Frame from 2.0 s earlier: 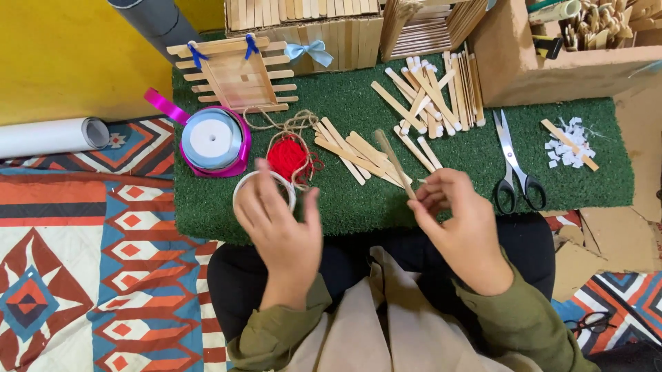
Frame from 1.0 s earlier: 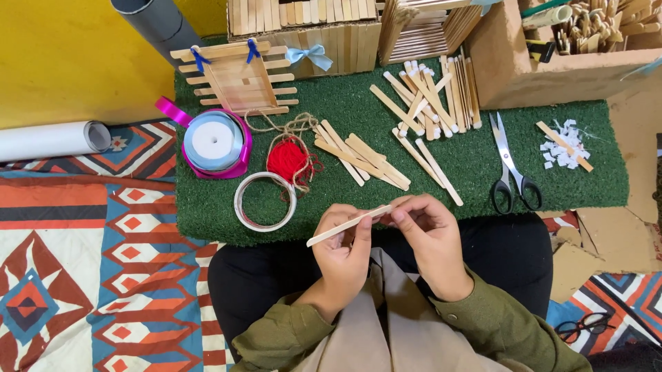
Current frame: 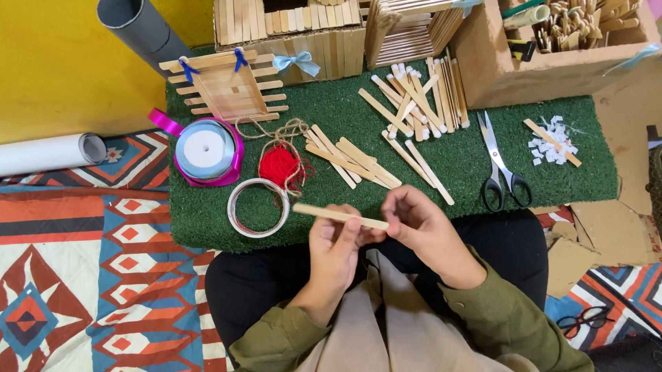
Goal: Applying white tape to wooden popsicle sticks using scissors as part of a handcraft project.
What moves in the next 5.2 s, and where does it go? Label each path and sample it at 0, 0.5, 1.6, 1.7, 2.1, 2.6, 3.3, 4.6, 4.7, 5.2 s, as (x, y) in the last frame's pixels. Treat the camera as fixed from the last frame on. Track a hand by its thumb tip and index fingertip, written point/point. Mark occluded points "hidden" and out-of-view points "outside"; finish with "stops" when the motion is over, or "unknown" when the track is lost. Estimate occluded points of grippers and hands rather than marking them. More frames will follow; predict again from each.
white tape roll: (258, 208) (258, 208) (254, 203) (251, 201) (232, 201) (235, 199) (236, 200) (244, 204) (271, 208) (314, 214)
wooden popsicle stick: (341, 217) (349, 204) (416, 167) (418, 168) (415, 164) (406, 167) (414, 177) (414, 177) hidden hidden
small bunch of taped popsicle sticks: (419, 166) (419, 166) (419, 166) (419, 166) (419, 166) (416, 170) (411, 171) (411, 171) (411, 171) (403, 170)
left hand: (355, 218)/(352, 224) (359, 211)/(358, 212) (283, 212)/(269, 190) (277, 210)/(255, 184) (246, 203)/(225, 181) (246, 201)/(233, 183) (246, 200)/(234, 184) (235, 226)/(209, 195) (272, 235)/(246, 192) (315, 229)/(305, 185)
right hand: (378, 223)/(385, 210) (392, 235)/(384, 207) (432, 181)/(454, 174) (435, 178)/(446, 167) (445, 179)/(447, 179) (429, 184)/(434, 176) (405, 124)/(409, 107) (416, 113)/(421, 101) (399, 160)/(400, 145) (422, 184)/(422, 171)

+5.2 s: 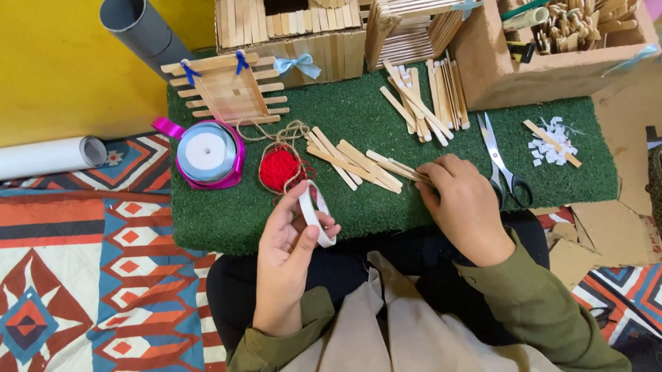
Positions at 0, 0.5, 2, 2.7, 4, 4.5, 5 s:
white tape roll: (317, 213) (308, 209) (302, 208) (342, 216) (348, 239) (357, 245) (360, 246)
black-handled scissors: (498, 164) (498, 164) (498, 164) (498, 164) (383, 239) (386, 239) (395, 242)
small bunch of taped popsicle sticks: (403, 169) (372, 113) (364, 123) stops
bunch of plain popsicle sticks: (352, 161) (352, 161) (358, 162) (365, 176) stops
left hand: (317, 228)/(307, 185) (307, 220)/(289, 180) (296, 220)/(285, 181) (338, 229)/(331, 185) (349, 255)/(350, 224) (357, 264)/(361, 237) (359, 264)/(366, 241)
right hand: (423, 183)/(422, 170) (385, 142)/(389, 125) (384, 190)/(383, 180) (456, 173)/(453, 159) (429, 268)/(406, 238) (428, 275)/(405, 243) (434, 265)/(415, 241)

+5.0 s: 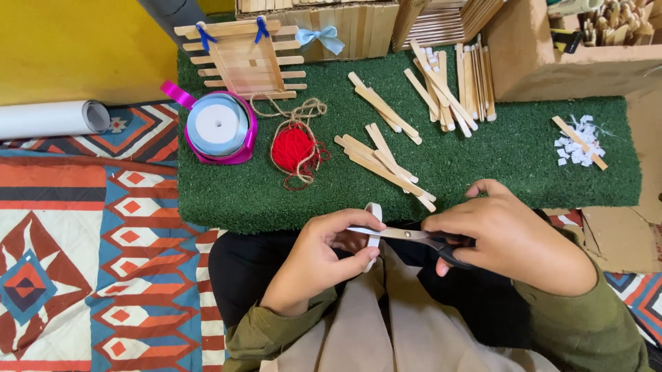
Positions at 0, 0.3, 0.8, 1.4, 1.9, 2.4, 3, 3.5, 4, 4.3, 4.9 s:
white tape roll: (371, 237) (369, 225) (371, 238) (397, 238) (310, 213) (254, 174) stops
black-handled scissors: (414, 237) (467, 201) (521, 156) stops
wooden popsicle stick: hidden hidden hidden hidden hidden (390, 172) (357, 193) (365, 196) (364, 196) (363, 199) (374, 209)
left hand: (371, 256)/(381, 232) (369, 252)/(364, 203) (369, 248)/(371, 194) (395, 256)/(393, 190) (333, 227)/(319, 229) (323, 175)/(283, 155) (375, 205)/(377, 202) (382, 208)/(384, 210) (381, 209)/(383, 209) (380, 207)/(382, 209) (387, 224)/(391, 229)
right hand: (448, 261)/(430, 236) (495, 230)/(475, 181) (511, 198)/(529, 170) (399, 198)/(402, 203) (412, 196)/(411, 178) (425, 186)/(428, 189) (413, 213)/(416, 214) (405, 224)/(405, 224) (400, 226)/(400, 225) (399, 226)/(403, 221) (390, 258)/(399, 238)

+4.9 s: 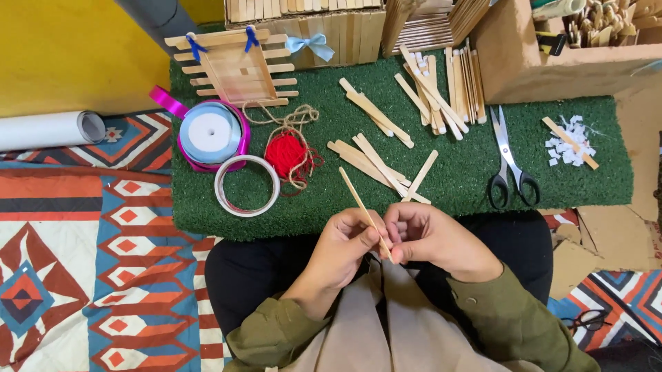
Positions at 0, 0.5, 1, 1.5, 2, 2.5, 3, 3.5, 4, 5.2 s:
white tape roll: (247, 186) (247, 186) (245, 184) (229, 189) (343, 202) (355, 220) (373, 242) (381, 246) (394, 270) (387, 258)
black-handled scissors: (507, 160) (507, 160) (507, 160) (507, 160) (510, 167) (437, 214) (408, 239) (417, 240) (438, 230) (515, 161)
wooden popsicle stick: (366, 214) (338, 204) (377, 113) (372, 122) stops
left hand: (379, 228)/(384, 233) (363, 211)/(366, 206) (278, 188)/(248, 161) (259, 206)/(213, 176) (346, 228)/(343, 192) (354, 236)/(355, 203) (371, 256)/(380, 232) (378, 260)/(388, 238) (387, 284)/(401, 261) (387, 271)/(387, 199)
right hand: (383, 262)/(392, 242) (384, 217)/(384, 212) (406, 131)/(408, 130) (466, 169)/(469, 161) (517, 208)/(530, 171) (471, 256)/(449, 214) (431, 285)/(423, 239) (441, 270)/(431, 243) (448, 257)/(446, 209) (391, 204)/(397, 200)

